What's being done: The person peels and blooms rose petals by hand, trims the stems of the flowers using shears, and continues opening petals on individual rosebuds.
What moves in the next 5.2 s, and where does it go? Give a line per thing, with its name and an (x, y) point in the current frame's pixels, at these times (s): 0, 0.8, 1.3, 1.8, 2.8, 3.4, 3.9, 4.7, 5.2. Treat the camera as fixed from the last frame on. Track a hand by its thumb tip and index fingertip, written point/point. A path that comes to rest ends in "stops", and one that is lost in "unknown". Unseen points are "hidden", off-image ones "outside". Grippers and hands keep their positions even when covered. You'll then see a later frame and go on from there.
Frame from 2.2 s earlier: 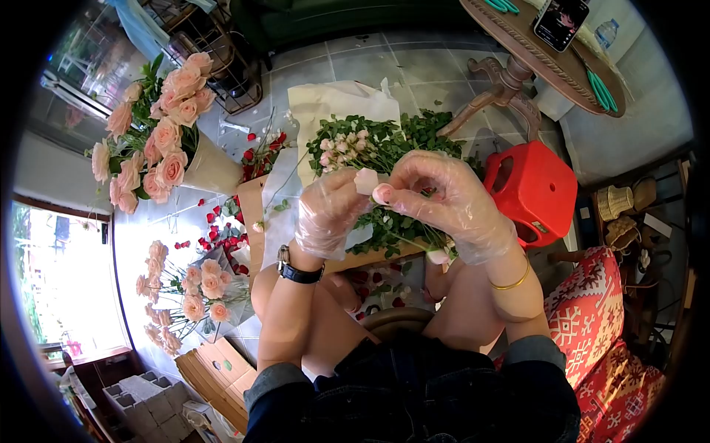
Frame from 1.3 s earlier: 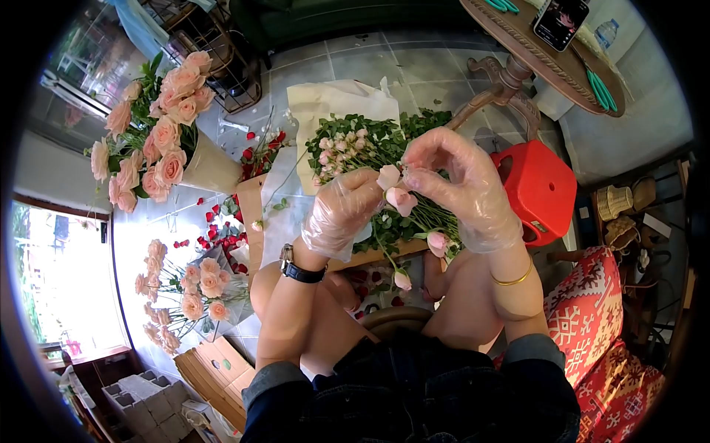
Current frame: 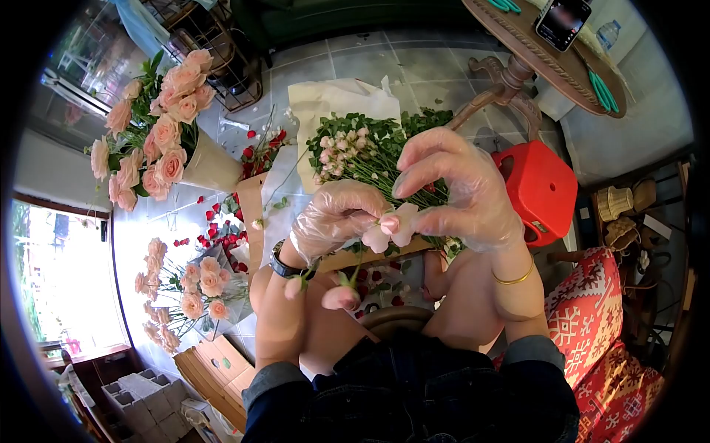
pink spray rose stem with three blooms: (375, 235) (380, 241) (381, 221) (375, 205) (382, 201) (378, 197) (389, 210) (400, 218) (403, 221)
left hand: (381, 222)/(380, 220) (389, 236)/(395, 228) (392, 224)/(396, 215) (383, 185)/(384, 188) (395, 183)/(394, 189) (383, 181)/(386, 175) (391, 199)/(395, 185) (393, 204)/(391, 196) (395, 209)/(395, 199)
right hand: (415, 225)/(411, 187) (409, 230)/(405, 216) (407, 169)/(393, 187) (402, 190)/(410, 164) (413, 170)/(415, 157) (409, 203)/(421, 192) (408, 207)/(408, 176) (411, 202)/(411, 186) (406, 189)/(406, 183)

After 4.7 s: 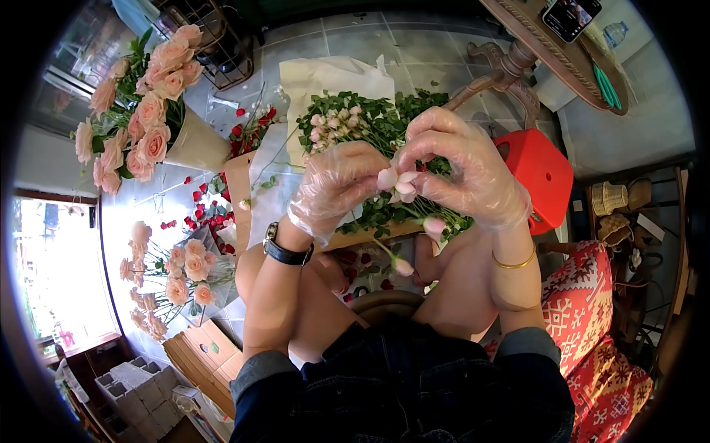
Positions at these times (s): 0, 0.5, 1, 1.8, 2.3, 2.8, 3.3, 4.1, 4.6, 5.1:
pink spray rose stem with three blooms: (397, 199) (400, 202) (386, 174) (394, 194) (401, 189) (401, 199) (396, 195) (392, 186) (389, 181) (389, 178)
left hand: (390, 184)/(388, 175) (391, 189)/(391, 178) (376, 155)/(381, 150) (392, 177)/(394, 170) (396, 184)/(395, 163) (387, 192)/(395, 178) (378, 183)/(386, 175) (388, 179)/(394, 162) (387, 172)/(380, 153) (378, 166)/(376, 151)
right hand: (411, 182)/(411, 165) (406, 167)/(404, 161) (476, 94)/(451, 101) (413, 193)/(417, 164) (420, 163)/(422, 153) (417, 183)/(414, 167) (412, 178)/(411, 163) (439, 113)/(426, 114) (395, 175)/(405, 142) (397, 175)/(411, 151)

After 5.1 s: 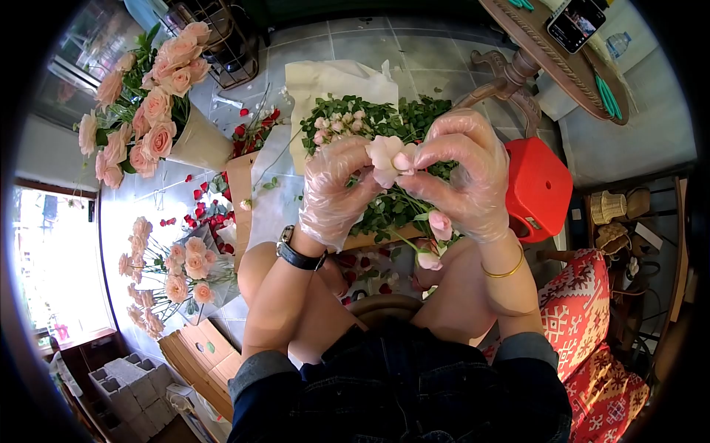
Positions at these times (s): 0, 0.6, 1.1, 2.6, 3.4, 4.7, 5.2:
pink spray rose stem with three blooms: (397, 182) (400, 182) (398, 180) (396, 171) (396, 172) (375, 175) (344, 159)
left hand: (386, 169)/(385, 154) (393, 169)/(387, 162) (392, 166)/(386, 153) (387, 163)/(387, 150) (388, 162)/(384, 156) (365, 157)/(364, 139) (353, 134)/(341, 103)
right hand: (405, 179)/(420, 155) (408, 191)/(419, 166) (406, 190)/(423, 160) (413, 155)/(417, 144) (412, 164)/(416, 158) (420, 147)/(412, 133) (376, 183)/(377, 177)

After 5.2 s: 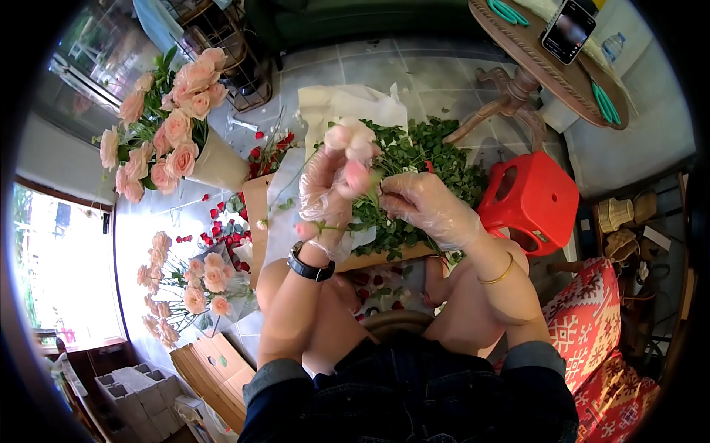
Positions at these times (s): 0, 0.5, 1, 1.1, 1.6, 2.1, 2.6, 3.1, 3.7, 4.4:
pink spray rose stem with three blooms: (355, 182) (369, 174) (366, 186) (368, 184) (380, 176) (384, 176) (384, 199) (388, 203) (388, 215) (391, 211)
left hand: (362, 159)/(351, 132) (379, 172)/(387, 143) (382, 178)/(383, 168) (385, 179)/(386, 169) (389, 182)/(390, 178) (387, 176)/(389, 166) (403, 199)/(409, 190) (401, 200)/(409, 194) (399, 217)/(407, 210) (403, 220)/(412, 216)
right hand: (384, 202)/(385, 197) (381, 207)/(378, 211) (423, 167)/(432, 142) (412, 182)/(424, 150) (413, 184)/(422, 165) (407, 211)/(421, 189) (428, 189)/(425, 162) (425, 184)/(423, 162) (424, 192)/(416, 205) (426, 210)/(426, 186)

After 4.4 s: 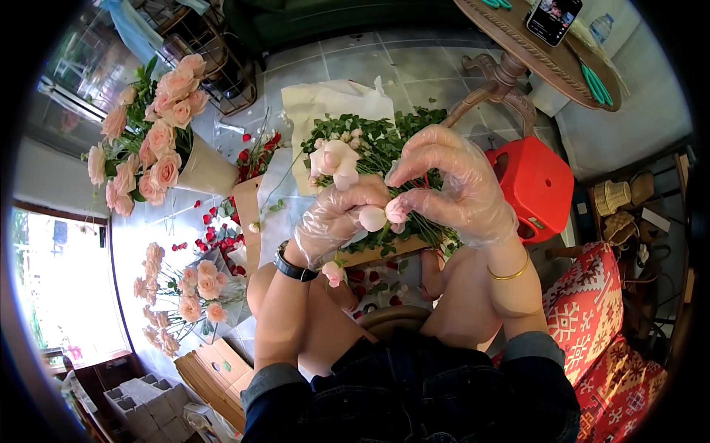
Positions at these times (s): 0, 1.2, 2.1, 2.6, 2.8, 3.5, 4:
pink spray rose stem with three blooms: (368, 210) (373, 224) stops
left hand: (383, 219)/(392, 214) (385, 238)/(394, 232) (384, 235)/(390, 231) (390, 239)/(393, 240) stops
right hand: (404, 208)/(403, 183) (406, 236)/(402, 225) (397, 199)/(396, 206) (406, 236)/(403, 216) (404, 236)/(398, 219) (407, 252)/(403, 239) (390, 211)/(392, 227)

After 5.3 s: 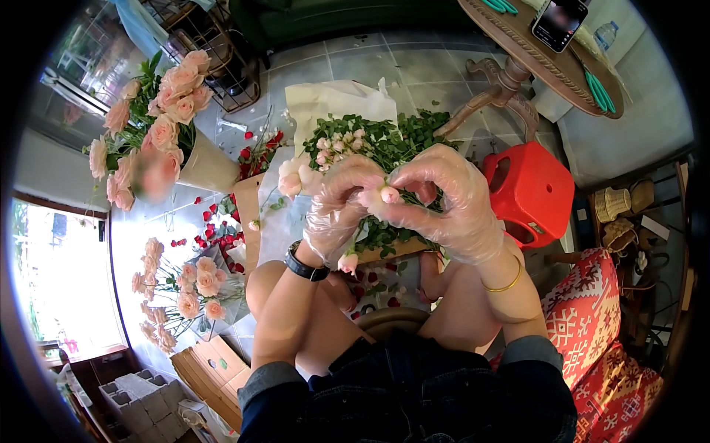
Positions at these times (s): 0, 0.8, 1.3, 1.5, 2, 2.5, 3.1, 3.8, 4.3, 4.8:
pink spray rose stem with three blooms: (364, 199) (364, 201) (361, 199) (359, 195) (353, 186) stops
left hand: (377, 203)/(377, 185) (384, 197)/(381, 184) (379, 199)/(376, 182) (377, 193)/(372, 178) (363, 185)/(363, 166) (368, 187)/(364, 163) (370, 192)/(372, 174) (369, 185)/(366, 168) (371, 187)/(370, 165) (365, 191)/(359, 166)
right hand: (388, 210)/(399, 184) (397, 195)/(398, 188) (406, 180)/(391, 192) (412, 163)/(391, 180) (409, 161)/(393, 172) (410, 164)/(401, 175) (415, 173)/(404, 181) (411, 165)/(400, 180) (409, 164)/(401, 180) (440, 171)/(433, 172)

